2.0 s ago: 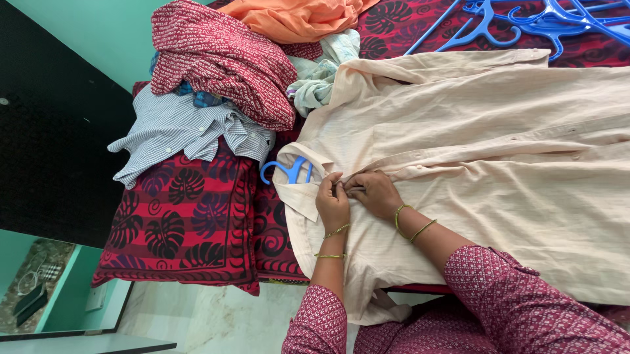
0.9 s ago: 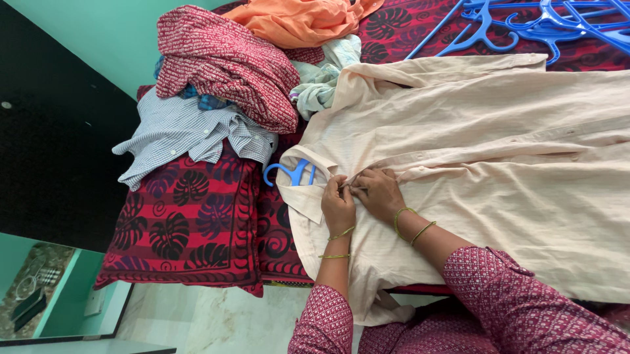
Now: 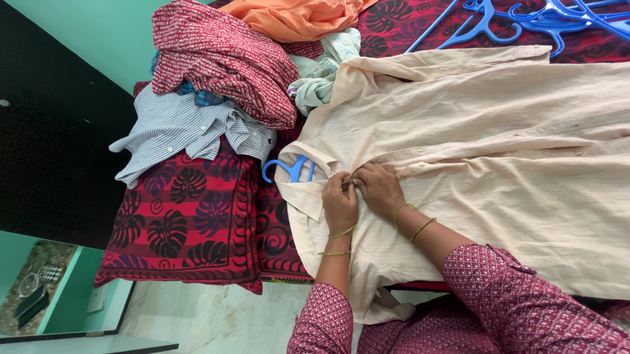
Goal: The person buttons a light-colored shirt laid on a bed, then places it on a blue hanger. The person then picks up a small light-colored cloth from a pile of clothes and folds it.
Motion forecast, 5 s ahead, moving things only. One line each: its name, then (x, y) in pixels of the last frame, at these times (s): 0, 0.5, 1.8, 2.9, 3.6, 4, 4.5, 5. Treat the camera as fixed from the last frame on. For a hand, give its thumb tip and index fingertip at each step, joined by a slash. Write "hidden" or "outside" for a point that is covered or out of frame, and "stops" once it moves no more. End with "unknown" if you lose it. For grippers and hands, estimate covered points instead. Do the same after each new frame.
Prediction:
left hand: (352, 183)/(349, 175) (353, 185)/(350, 176) (351, 184)/(350, 177) (349, 186)/(348, 182) (352, 185)/(351, 181) (358, 188)/(357, 181) (376, 168)/(372, 159) (377, 174)/(376, 174)
right hand: (355, 180)/(354, 182) (358, 183)/(354, 180) (357, 182)/(356, 179) (357, 184)/(358, 182) (355, 185)/(358, 182) (371, 182)/(369, 170) (388, 180)/(386, 181) (384, 184)/(384, 178)

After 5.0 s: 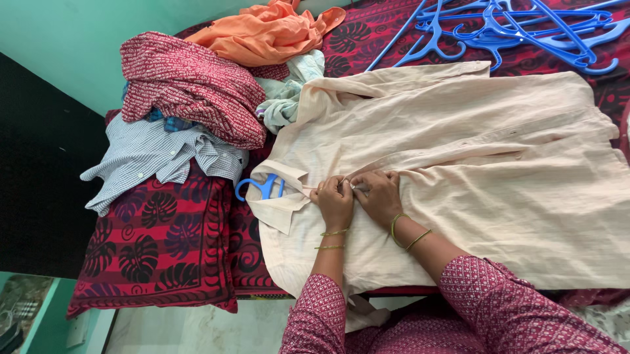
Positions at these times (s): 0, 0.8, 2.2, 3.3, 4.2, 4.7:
left hand: (348, 181)/(347, 182) (352, 188)/(347, 184) (350, 186)/(350, 178) (354, 188)/(352, 180) (359, 191)/(356, 186) (379, 170)/(379, 168)
right hand: (354, 190)/(354, 184) (354, 185)/(355, 183) (355, 183)/(356, 182) (357, 186)/(359, 183) (381, 178)/(386, 171) (386, 175)/(384, 170)

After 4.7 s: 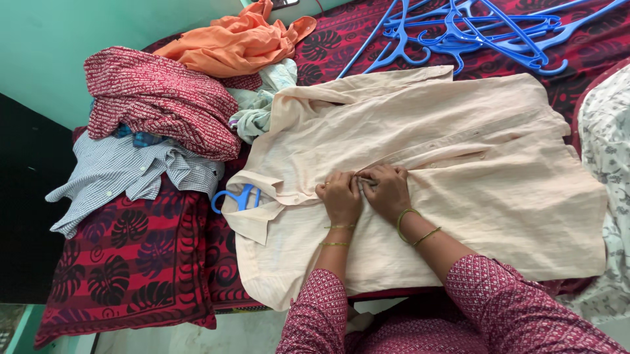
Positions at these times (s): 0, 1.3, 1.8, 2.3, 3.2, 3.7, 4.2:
left hand: (355, 177)/(355, 174) (356, 180)/(355, 176) (356, 180)/(356, 177) (359, 183)/(356, 179) (357, 182)/(355, 183) (361, 183)/(358, 180) (377, 173)/(374, 173)
right hand: (361, 181)/(360, 176) (361, 181)/(362, 179) (360, 180)/(362, 179) (363, 180)/(365, 172) (363, 183)/(366, 179) (362, 183)/(364, 177) (394, 177)/(398, 168)

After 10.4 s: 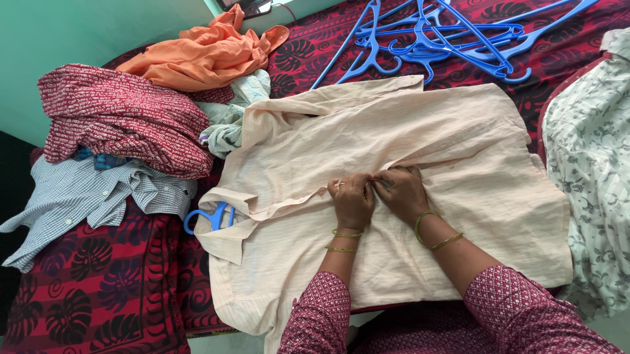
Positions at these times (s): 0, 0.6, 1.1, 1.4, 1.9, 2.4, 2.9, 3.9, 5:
left hand: (370, 182)/(369, 177) (383, 185)/(383, 173) (399, 170)/(397, 167) (401, 172)/(402, 169) (402, 175)/(402, 171) (402, 177)/(402, 172) (402, 178)/(403, 174) (402, 180)/(400, 174) (405, 183)/(402, 175)
right hand: (374, 182)/(373, 179) (399, 175)/(392, 171) (403, 184)/(406, 176) (405, 184)/(408, 180) (404, 179)/(409, 176) (406, 178)/(407, 175) (406, 177)/(410, 173) (405, 182)/(408, 175) (409, 179)/(411, 173)

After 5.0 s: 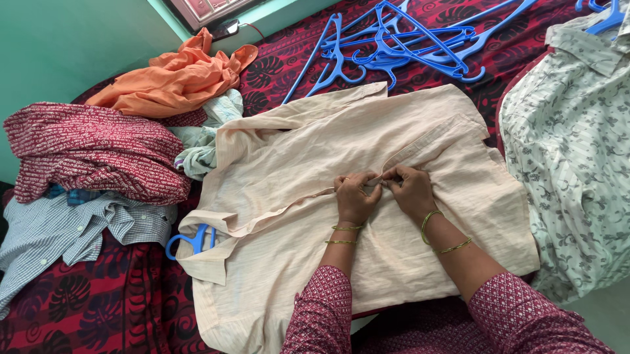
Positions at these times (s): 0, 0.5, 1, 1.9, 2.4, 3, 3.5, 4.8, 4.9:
left hand: (381, 185)/(377, 178) (378, 181)/(376, 176) (376, 183)/(376, 178) (379, 182)/(374, 179) (378, 182)/(373, 181) (378, 182)/(373, 186) (379, 182)/(375, 181) (409, 164)/(405, 159) (411, 164)/(406, 156)
right hand: (384, 181)/(385, 175) (383, 180)/(382, 175) (381, 182)/(382, 178) (381, 180)/(384, 178) (383, 180)/(384, 177) (381, 182)/(384, 179) (380, 182)/(384, 179) (410, 169)/(414, 165) (411, 169)/(417, 167)

